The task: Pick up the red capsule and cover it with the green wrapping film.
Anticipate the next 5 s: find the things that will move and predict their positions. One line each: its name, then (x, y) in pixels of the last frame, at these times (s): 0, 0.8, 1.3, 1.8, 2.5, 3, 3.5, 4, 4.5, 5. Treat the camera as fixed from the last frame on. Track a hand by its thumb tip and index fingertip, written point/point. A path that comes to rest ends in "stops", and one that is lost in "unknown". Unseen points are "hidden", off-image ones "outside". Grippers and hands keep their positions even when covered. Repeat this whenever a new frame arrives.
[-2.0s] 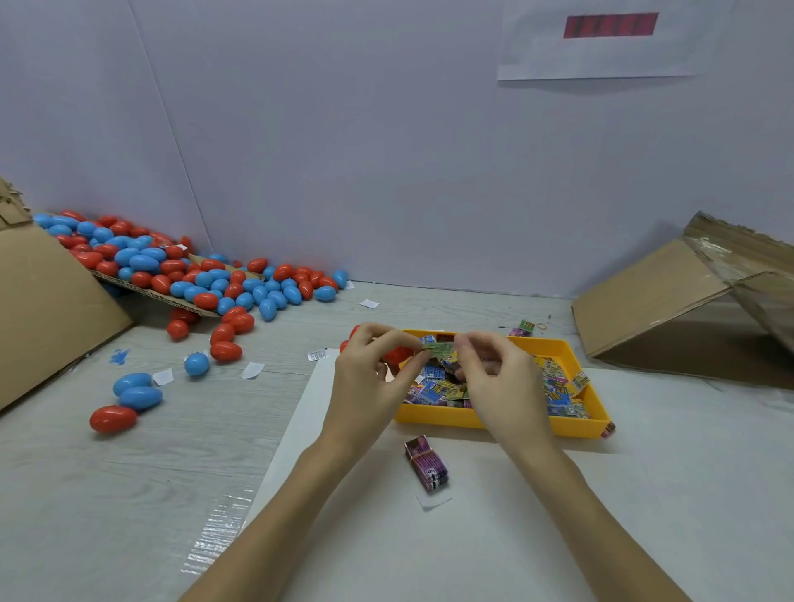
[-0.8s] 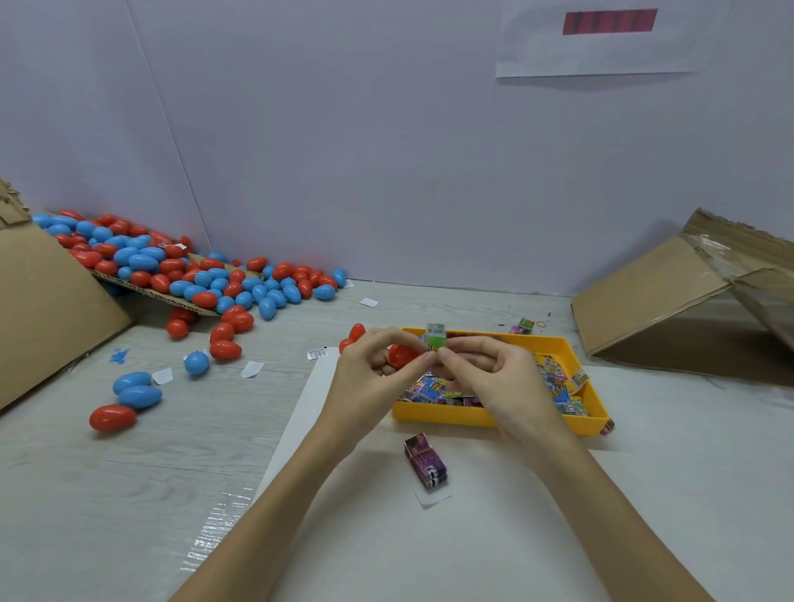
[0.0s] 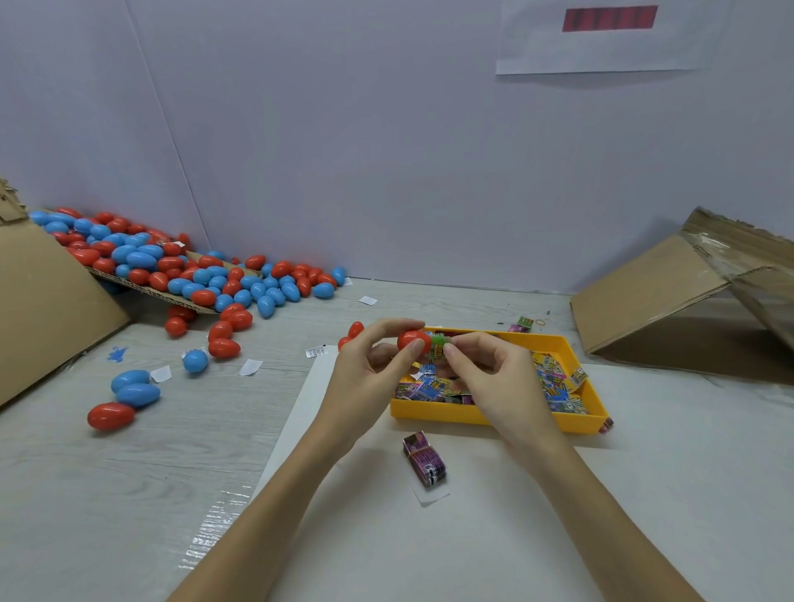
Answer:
right hand: (448, 348)/(443, 344) (446, 339)/(448, 327) (443, 337)/(442, 333) (443, 337)/(439, 333) (437, 337)/(428, 337) (439, 333)/(407, 344) (437, 338)/(419, 340) (434, 336)/(414, 340) (439, 326)/(411, 336) (441, 345)/(409, 352)

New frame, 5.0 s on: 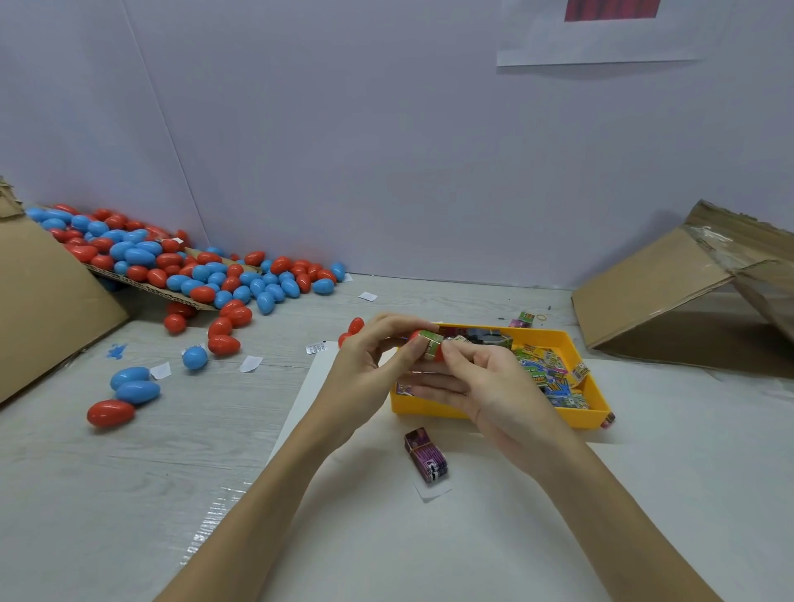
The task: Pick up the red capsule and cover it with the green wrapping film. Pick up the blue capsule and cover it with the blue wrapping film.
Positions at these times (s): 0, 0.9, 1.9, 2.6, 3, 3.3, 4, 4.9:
red plastic capsule: (426, 344) (424, 342) (425, 339) (659, 218) outside hidden hidden hidden
green wrapping film: (431, 344) (431, 342) (431, 338) (653, 222) hidden hidden hidden hidden
blue plastic capsule: (138, 392) (138, 392) (138, 392) (138, 392) (138, 392) (138, 392) (331, 313) (442, 342)
left hand: (419, 340)/(432, 326) (427, 355)/(425, 326) (433, 349)/(428, 323) (416, 337)/(427, 329) (411, 345)/(417, 366) (285, 333)/(260, 313) (346, 314)/(334, 303) (430, 365)/(430, 334)
right hand: (442, 341)/(410, 348) (444, 343)/(420, 336) (447, 327)/(429, 335) (643, 234)/(630, 221) (573, 277)/(559, 265) (482, 323)/(458, 330) (484, 329)/(461, 337) (426, 355)/(437, 330)

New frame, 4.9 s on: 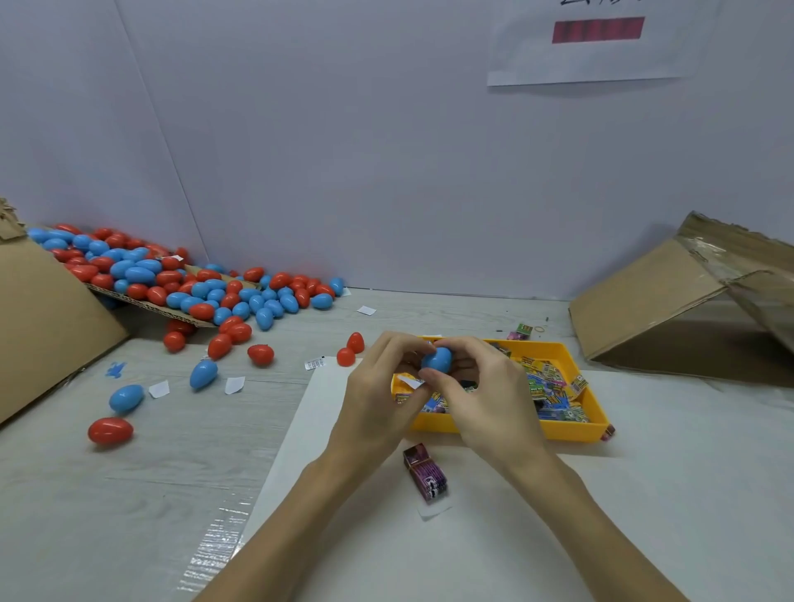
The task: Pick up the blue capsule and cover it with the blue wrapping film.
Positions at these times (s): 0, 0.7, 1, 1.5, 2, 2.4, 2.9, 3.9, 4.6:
blue plastic capsule: (437, 360) (426, 354) (407, 347) (399, 344) (398, 349) (408, 351) (421, 357) (424, 367) (414, 359)
left hand: (428, 380)/(428, 349) (428, 360)/(424, 341) (393, 334)/(415, 341) (398, 339)/(405, 340) (396, 341)/(401, 343) (407, 341)/(416, 345) (417, 340)/(440, 346) (426, 361)/(432, 346) (424, 364)/(423, 337)
right hand: (424, 370)/(434, 345) (463, 337)/(441, 364) (440, 364)/(429, 328) (435, 373)/(424, 365) (448, 381)/(432, 371) (447, 363)/(448, 362) (447, 357)/(441, 352) (461, 344)/(457, 347) (446, 347)/(440, 349)

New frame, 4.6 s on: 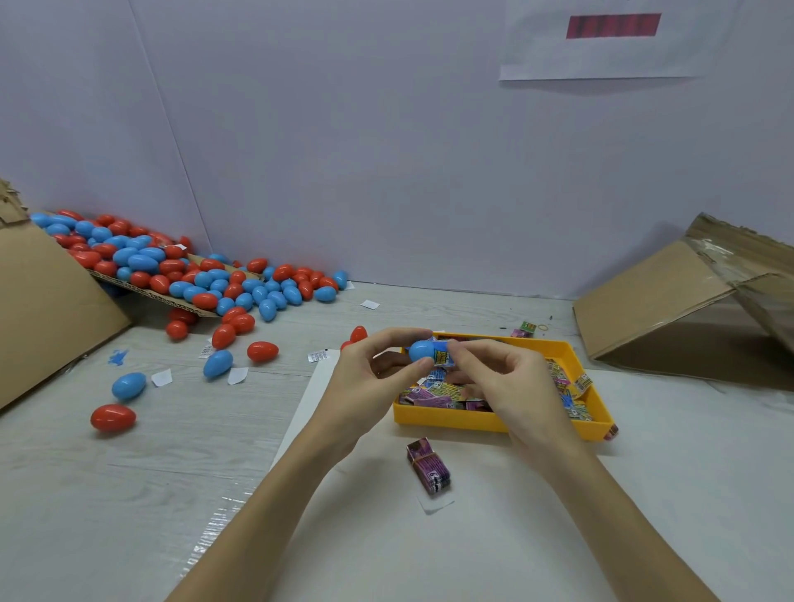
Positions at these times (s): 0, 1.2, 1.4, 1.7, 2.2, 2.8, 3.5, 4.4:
blue plastic capsule: (426, 353) (429, 334) (430, 338) (435, 341) (435, 348) (434, 353) (436, 357) (430, 359)
blue wrapping film: (443, 354) (446, 338) (445, 353) (444, 361) (441, 364) (443, 368) (443, 368) (430, 363)
left hand: (430, 359)/(429, 332) (432, 347)/(429, 305) (428, 349)/(430, 313) (433, 353)/(439, 315) (430, 353)/(439, 326) (435, 356)/(444, 331) (434, 356)/(443, 340) (425, 339)/(445, 329)
right hand: (453, 342)/(447, 344) (445, 346)/(435, 331) (448, 336)/(426, 340) (446, 340)/(425, 342) (442, 340)/(415, 346) (440, 342)/(409, 351) (440, 339)/(403, 354) (439, 351)/(416, 345)

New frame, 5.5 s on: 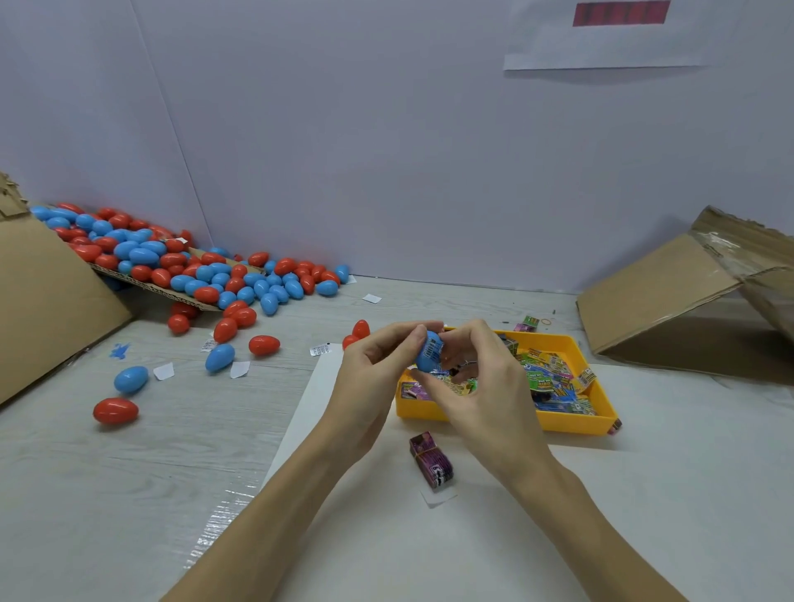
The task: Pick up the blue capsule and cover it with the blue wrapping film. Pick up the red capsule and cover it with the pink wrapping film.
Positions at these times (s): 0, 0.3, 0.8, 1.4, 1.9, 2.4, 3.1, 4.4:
blue plastic capsule: (429, 350) (440, 348) (429, 340) (438, 342) (434, 351) (637, 251) hidden hidden
blue wrapping film: (429, 353) (440, 352) (433, 339) (440, 341) (436, 353) (637, 251) hidden hidden
red plastic capsule: (115, 411) (115, 411) (115, 411) (115, 411) (115, 411) (115, 411) (115, 411) (412, 350)
left hand: (423, 323)/(439, 321) (437, 346)/(436, 331) (434, 355)/(432, 320) (427, 356)/(431, 304) (432, 358)/(425, 305) (408, 324)/(421, 313) (313, 324)/(309, 313) (429, 365)/(423, 332)
right hand: (413, 371)/(441, 348) (419, 367)/(456, 336) (450, 342)/(447, 329) (442, 351)/(455, 323) (430, 371)/(425, 326) (655, 233)/(648, 238) (504, 317)/(481, 315) (410, 361)/(416, 327)

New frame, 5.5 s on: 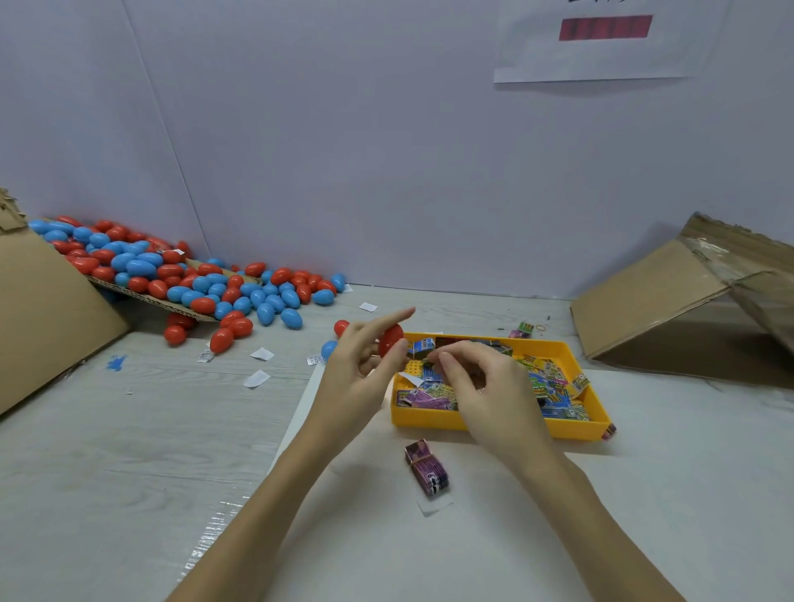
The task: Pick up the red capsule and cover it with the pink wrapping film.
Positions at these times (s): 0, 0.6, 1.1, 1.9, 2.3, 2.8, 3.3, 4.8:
red plastic capsule: (391, 340) (376, 356) (382, 361) (380, 366) (388, 370) (410, 354) (412, 352) (419, 357)
pink wrapping film: hidden hidden (444, 370) (426, 365) (436, 347) (447, 357) (435, 366) (432, 353)
left hand: (402, 339)/(408, 305) (394, 354)/(401, 329) (395, 355)/(410, 345) (416, 346)/(420, 356) (429, 357)/(431, 361) (415, 362)/(426, 336) (399, 339)/(420, 342) (412, 349)/(427, 341)
right hand: (442, 356)/(432, 358) (429, 372)/(430, 406) (440, 372)/(436, 369) (434, 366)/(437, 343) (437, 351)/(434, 349) (453, 350)/(443, 369) (438, 359)/(435, 378) (442, 358)/(437, 340)

